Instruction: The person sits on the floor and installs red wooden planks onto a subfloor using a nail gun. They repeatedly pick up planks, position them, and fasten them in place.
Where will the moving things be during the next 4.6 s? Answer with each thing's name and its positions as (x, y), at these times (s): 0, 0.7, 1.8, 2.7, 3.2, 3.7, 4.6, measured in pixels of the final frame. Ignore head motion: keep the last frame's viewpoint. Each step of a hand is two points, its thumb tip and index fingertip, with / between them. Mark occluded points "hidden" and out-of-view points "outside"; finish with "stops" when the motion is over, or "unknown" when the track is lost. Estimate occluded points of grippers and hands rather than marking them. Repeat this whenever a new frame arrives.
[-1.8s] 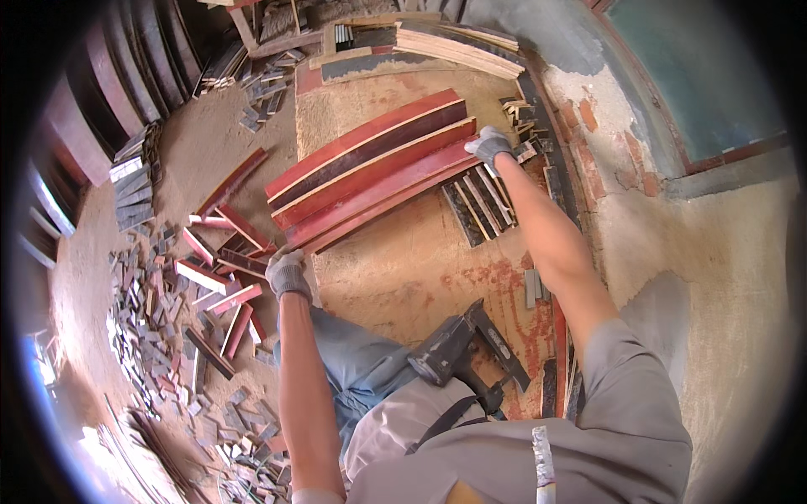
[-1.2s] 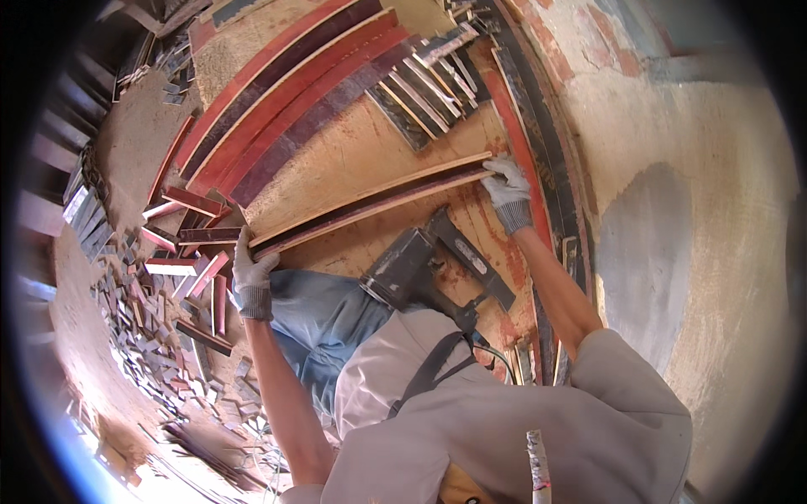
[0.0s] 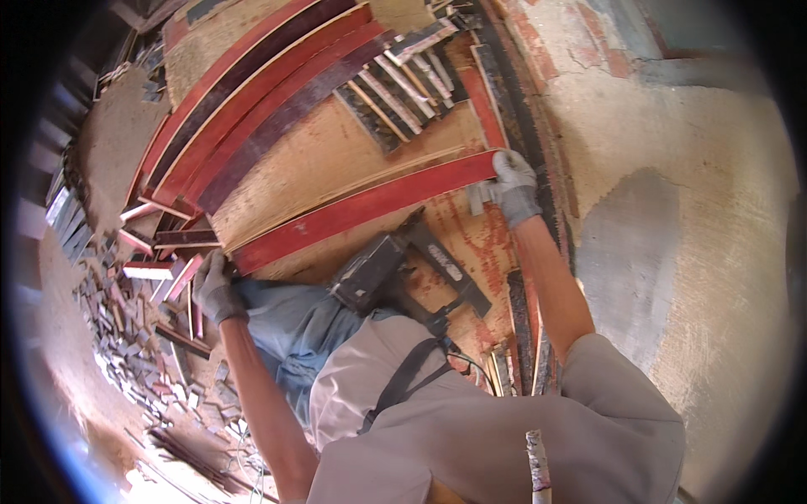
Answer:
pair of red wooden planks: (362, 205) (341, 206) (344, 213) (342, 210) (349, 205) stops
dark gray nail gun: (391, 272) (391, 272) (391, 272) (391, 272) (391, 272) (384, 266) (530, 184)
left hand: (216, 254)/(216, 250) (214, 265)/(213, 257) (219, 272)/(211, 267) (337, 233)/(319, 199) (338, 204)/(329, 200) stops
right hand: (498, 151)/(492, 149) (464, 151)/(461, 146) (459, 165)/(461, 158) (455, 159)/(461, 158) (455, 156)/(459, 158) (385, 298)/(418, 245) (516, 217)/(530, 234)

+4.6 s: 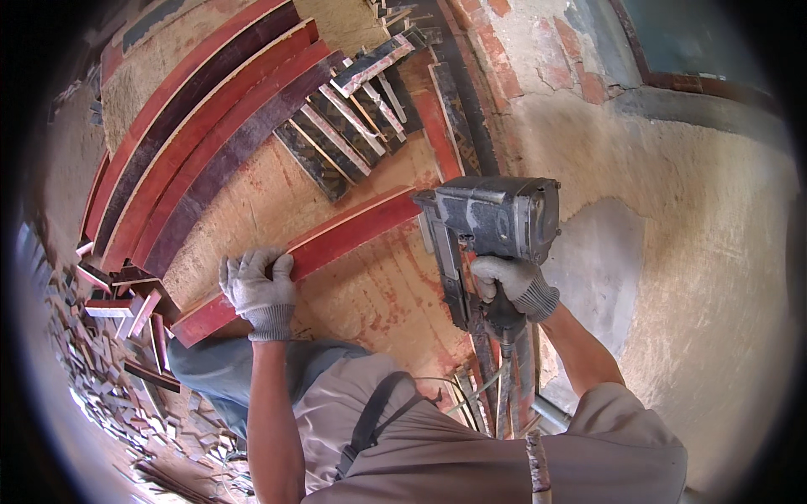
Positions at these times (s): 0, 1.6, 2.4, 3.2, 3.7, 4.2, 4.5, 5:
pair of red wooden planks: (303, 255) (296, 260) (286, 264) (287, 264) (338, 233) (334, 233) (329, 236) (327, 237)
dark gray nail gun: (489, 233) (421, 254) (398, 278) (418, 300) (402, 289) (392, 290) (393, 294) (353, 310)
left hand: (282, 256)/(276, 253) (287, 254)/(283, 255) (205, 287)/(186, 290) (172, 322)/(182, 317) (243, 296)/(239, 289) (256, 303)/(245, 293) (265, 309)/(245, 297) (273, 320)/(246, 303)
right hand: (474, 266)/(489, 283) (411, 294)/(431, 315) (388, 314)/(403, 332) (403, 337)/(416, 351) (392, 326)/(402, 337) (379, 327)/(395, 343) (380, 331)/(391, 342) (348, 349)/(359, 349)

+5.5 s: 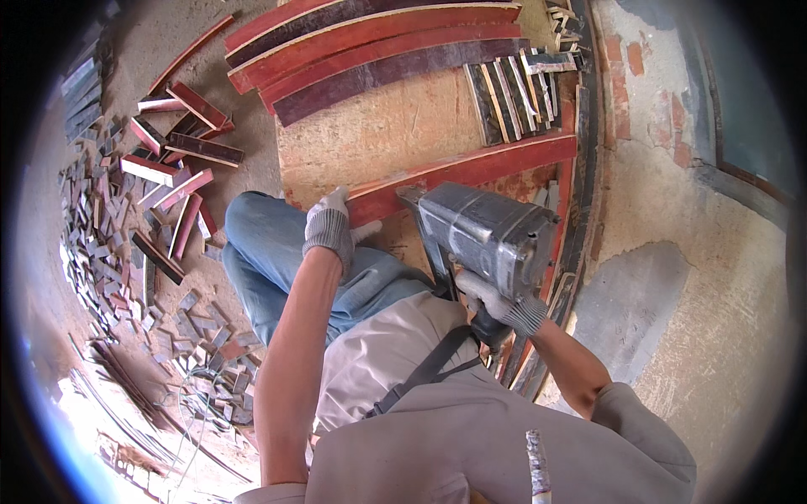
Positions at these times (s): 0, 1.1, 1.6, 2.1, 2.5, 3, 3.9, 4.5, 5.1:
pair of red wooden planks: (456, 171) (461, 173) (407, 157) (408, 155) (416, 162) (383, 155) (386, 129) (404, 129) (371, 137)
dark gray nail gun: (480, 242) (462, 247) (473, 252) (459, 251) stops
left hand: (373, 224)/(351, 202) (359, 194)/(352, 193) (287, 191)/(275, 153) (286, 181)/(266, 155) (302, 187)/(284, 165) (267, 190)/(251, 190) (310, 364)/(313, 361) (298, 383)/(297, 379) outside
right hand: (452, 278)/(456, 281) (453, 297)/(451, 273) (463, 275)/(501, 251) (483, 246)/(492, 235) (474, 167)/(483, 154) (481, 156)/(478, 151) (475, 144)/(471, 125) (497, 165)/(513, 126) (489, 203)/(493, 157)

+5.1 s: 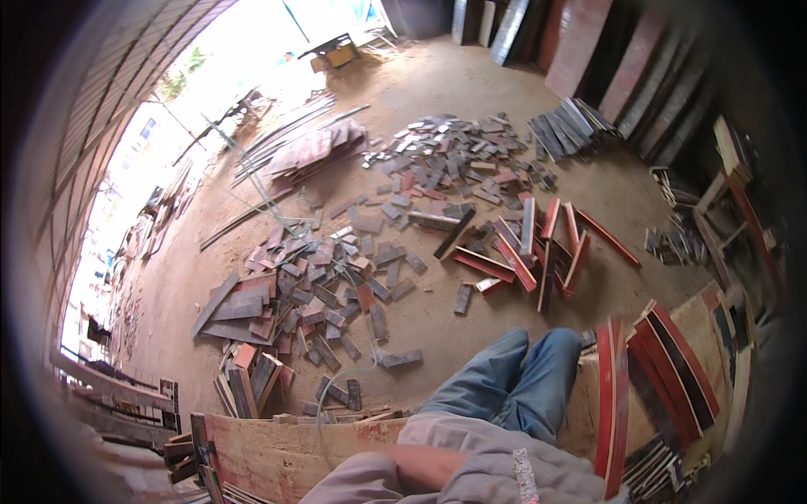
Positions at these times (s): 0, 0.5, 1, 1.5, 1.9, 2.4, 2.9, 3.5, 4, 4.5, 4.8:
pair of red wooden planks: (613, 406) (565, 238) stops
red wooden plank: (668, 384) (668, 384) (668, 384) (668, 384) (668, 384) (668, 384) (656, 394) (661, 387) (655, 469) outside outside
purple and red wooden plank: (656, 393) (656, 393) (656, 393) (656, 393) (656, 393) (656, 393) (656, 393) (656, 393) (651, 400) (644, 395) (623, 387)
left hand: (526, 477)/(568, 424) (541, 397)/(569, 352) (494, 337)/(495, 307) (444, 295)/(455, 300) (568, 353)/(591, 359) (657, 467)/outside (675, 494)/outside (624, 417)/(635, 385) (614, 361)/(630, 332) (590, 337)/(598, 332) (565, 306)/(573, 301)
right hand: (591, 487)/(615, 476) (591, 385)/(594, 379) (587, 438)/(587, 434) (597, 452)/(596, 448) (581, 483)/(585, 479) (649, 424)/(666, 413) (652, 417)/(666, 406) (670, 404)/(673, 404) outside outside outside

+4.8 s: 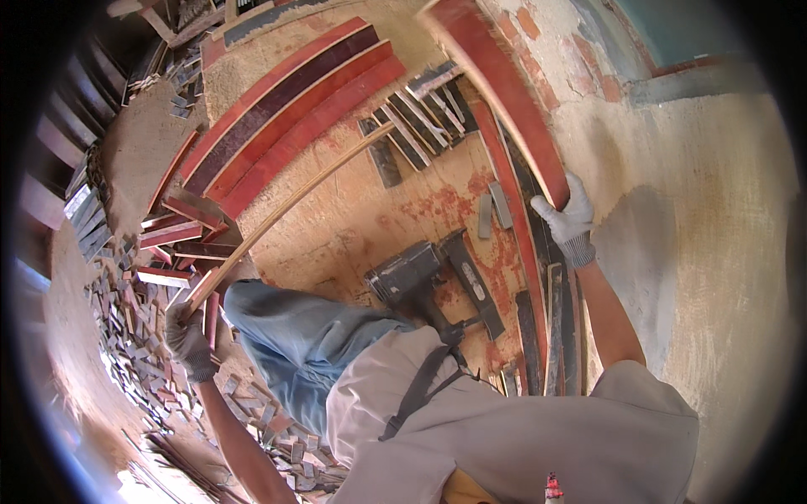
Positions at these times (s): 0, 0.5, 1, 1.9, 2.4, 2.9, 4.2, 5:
red wooden plank: (507, 98) (424, 236) (401, 220) (377, 230) (376, 226) (380, 223) (362, 244) (357, 245)
purple and red wooden plank: (280, 210) (371, 216) (366, 209) (354, 220) (357, 218) (373, 213) (357, 227) (351, 230)
left hand: (201, 307)/(192, 302) (261, 251)/(255, 240) (255, 258)/(252, 252) (263, 260)/(249, 257) (258, 259)/(244, 254) (256, 255)/(244, 251) (230, 285)/(225, 284) (232, 287)/(226, 285)
right hand: (532, 199)/(553, 169) (464, 240)/(459, 204) (442, 226)/(430, 189) (410, 234)/(395, 197) (408, 232)/(398, 195) (472, 188)/(496, 165) (457, 205)/(462, 192) (458, 199)/(464, 195)

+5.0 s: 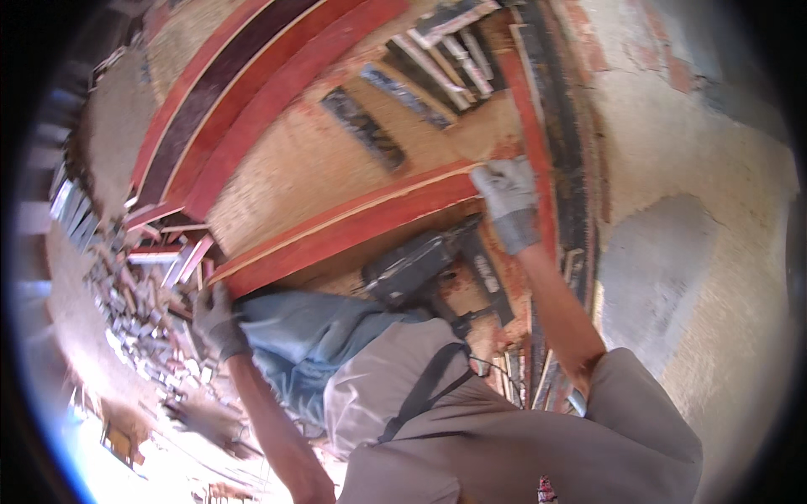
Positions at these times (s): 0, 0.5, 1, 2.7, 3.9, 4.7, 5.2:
dark gray nail gun: (424, 268) (424, 268) (424, 268) (424, 268) (505, 290) (562, 229) (535, 230)
red wooden plank: (351, 232) (345, 232) (356, 224) (368, 218) (363, 222) (363, 222) (351, 224)
purple and red wooden plank: (343, 213) (337, 213) (352, 207) (367, 199) (359, 205) (359, 205) (345, 206)
left hand: (217, 284)/(211, 279) (219, 279)/(208, 275) (373, 237)/(357, 201) (361, 218)/(361, 205) (360, 209)/(360, 197) stops
right hand: (476, 175)/(483, 168) (478, 167)/(484, 166) (475, 169)/(480, 170) (471, 191)/(475, 177) (484, 317)/(502, 271) (535, 262)/(541, 280) (512, 267)/(519, 290)

